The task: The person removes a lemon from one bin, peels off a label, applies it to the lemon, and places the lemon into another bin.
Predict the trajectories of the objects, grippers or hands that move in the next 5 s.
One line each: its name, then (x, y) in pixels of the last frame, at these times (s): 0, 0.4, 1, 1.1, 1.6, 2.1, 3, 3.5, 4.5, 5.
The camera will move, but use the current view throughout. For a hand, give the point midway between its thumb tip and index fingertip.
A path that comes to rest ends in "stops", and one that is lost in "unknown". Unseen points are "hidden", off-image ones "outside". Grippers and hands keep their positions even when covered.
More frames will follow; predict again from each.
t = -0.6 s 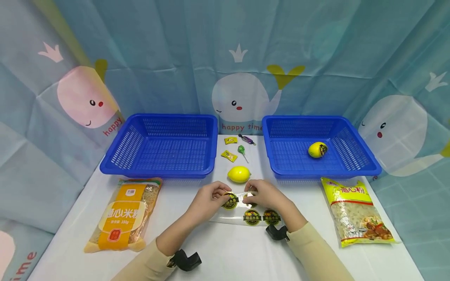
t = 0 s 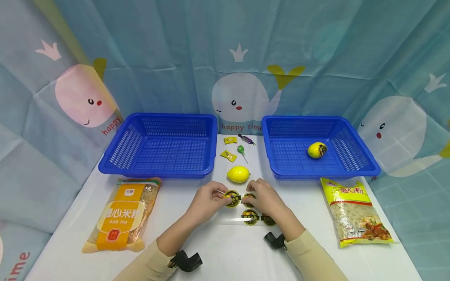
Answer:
yellow lemon: (238, 174) (238, 174) (239, 175) (240, 175) (242, 182) (241, 188) (240, 189) (239, 189) (233, 188) (234, 188)
round black and gold label: (233, 198) (229, 196) (229, 195) (229, 195) (227, 192) (228, 192) (230, 192) (229, 192) (231, 188) (233, 188)
right hand: (241, 198) (242, 182) (236, 173) (236, 173) (235, 179) (234, 182) stops

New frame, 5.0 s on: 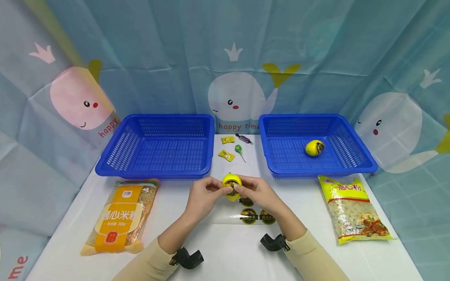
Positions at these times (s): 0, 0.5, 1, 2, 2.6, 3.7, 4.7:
yellow lemon: (232, 187) (233, 186) (232, 188) (236, 185) (236, 187) (238, 186) (269, 164)
round black and gold label: (231, 188) (234, 187) (233, 188) (234, 186) (236, 187) (238, 186) (270, 162)
left hand: (223, 191) (223, 189) (220, 190) (229, 182) (230, 184) (232, 182) (265, 159)
right hand: (229, 183) (231, 182) (231, 183) (237, 180) (286, 155) (359, 155) (357, 158)

